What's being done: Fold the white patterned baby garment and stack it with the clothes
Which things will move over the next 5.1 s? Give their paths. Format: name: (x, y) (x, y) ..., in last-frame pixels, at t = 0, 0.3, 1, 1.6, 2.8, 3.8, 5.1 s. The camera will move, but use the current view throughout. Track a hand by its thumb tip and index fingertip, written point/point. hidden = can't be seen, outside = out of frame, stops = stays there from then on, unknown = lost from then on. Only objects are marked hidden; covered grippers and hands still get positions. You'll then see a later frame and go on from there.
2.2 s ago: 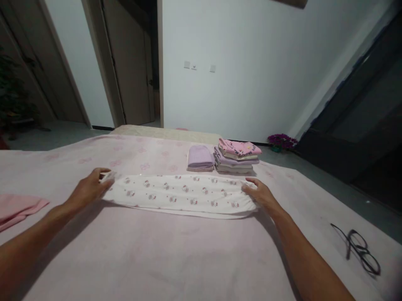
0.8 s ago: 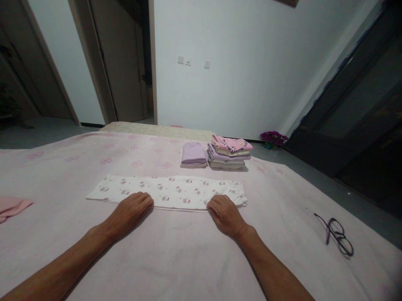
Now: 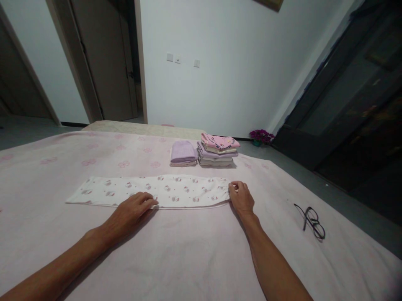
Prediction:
left hand: (152, 208)/(156, 206) (158, 209)/(159, 210) (157, 209)/(159, 209) (155, 208)/(158, 208) (90, 180)/(81, 183) (135, 201)/(132, 205) (152, 208)/(151, 210)
right hand: (232, 183)/(231, 184) (227, 186)/(230, 191) (229, 190)/(233, 194) (203, 198)/(202, 186) stops

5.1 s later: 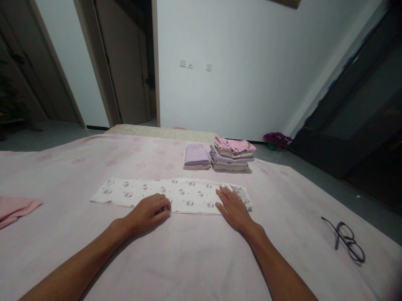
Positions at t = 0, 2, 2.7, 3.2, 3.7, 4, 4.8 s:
left hand: (169, 212)/(168, 213) (111, 187)/(105, 183) (112, 182)/(106, 178) (187, 175)/(187, 176) (195, 179)/(191, 177) (195, 180)/(191, 178) (201, 180)/(195, 183)
right hand: (217, 204)/(217, 191) (219, 205)/(220, 191) (220, 204)/(217, 194) (199, 218)/(194, 201) stops

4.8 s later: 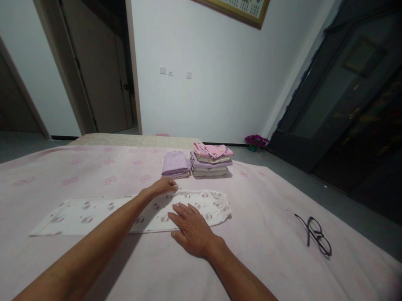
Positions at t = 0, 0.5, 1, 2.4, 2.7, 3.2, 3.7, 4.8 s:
white patterned baby pants: (151, 216) (134, 208) (134, 208) (148, 211) (144, 213) (160, 214) (159, 208) (165, 207)
left hand: (178, 189)/(172, 194) (175, 186)/(176, 182) (158, 206)/(161, 191) (63, 207)/(47, 219) (96, 191)/(87, 199) (151, 215)/(146, 221) (143, 231)/(146, 225) (156, 226)/(160, 223)
right hand: (172, 235)/(169, 215) (172, 235)/(168, 216) (190, 212)/(194, 198) (198, 210)/(199, 199) (195, 213)/(188, 206) (186, 225)/(178, 223) (166, 222)/(161, 221) unknown

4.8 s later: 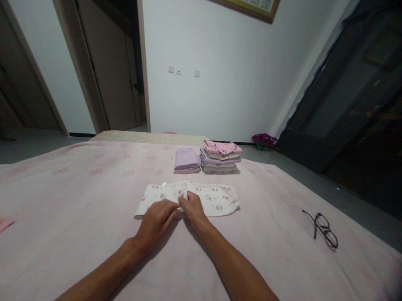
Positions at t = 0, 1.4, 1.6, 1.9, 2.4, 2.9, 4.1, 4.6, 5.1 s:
white patterned baby pants: (187, 193) hidden (199, 199) (199, 199) (199, 199) (175, 204) (171, 208) (164, 207) (174, 206)
left hand: (176, 211)/(179, 210) (177, 226)/(186, 214) (178, 228)/(187, 214) (176, 222)/(183, 213) (173, 193)/(169, 195) (145, 195)/(142, 198) (152, 196)/(149, 185) (140, 199)/(132, 205) (166, 187)/(159, 191)

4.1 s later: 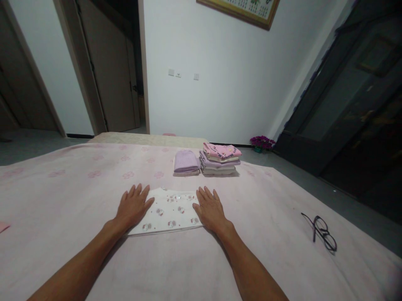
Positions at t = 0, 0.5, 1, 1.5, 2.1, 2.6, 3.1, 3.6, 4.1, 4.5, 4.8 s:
white patterned baby pants: (171, 211) (164, 210) (174, 209) (188, 203) (195, 203) (196, 205) (189, 208) (183, 149) (186, 154) stops
left hand: (151, 199)/(148, 188) (140, 202)/(132, 208) (166, 190)/(159, 194) (181, 188)/(182, 187) (194, 214)/(196, 200) (193, 217)/(197, 203) (170, 208)/(173, 194) (142, 201)/(143, 193) (144, 200)/(147, 193) stops
right hand: (195, 204)/(197, 191) (167, 225)/(170, 204) (178, 203)/(172, 197) (193, 204)/(190, 192) (210, 209)/(205, 197) (205, 209)/(204, 201) (204, 203)/(201, 192) (192, 147)/(191, 142) (195, 152)/(197, 147) (187, 151)/(187, 143) (185, 161)/(186, 156)

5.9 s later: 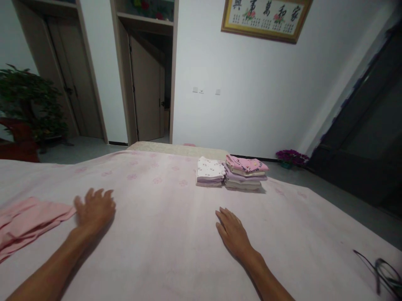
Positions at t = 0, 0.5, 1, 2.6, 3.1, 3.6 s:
plain pink garment: (28, 222) (108, 223) (181, 224) (180, 227) (180, 230) hidden
right hand: (219, 223)/(217, 213) (220, 224)/(217, 213) (223, 222)/(218, 213) (210, 234)/(202, 237) unknown

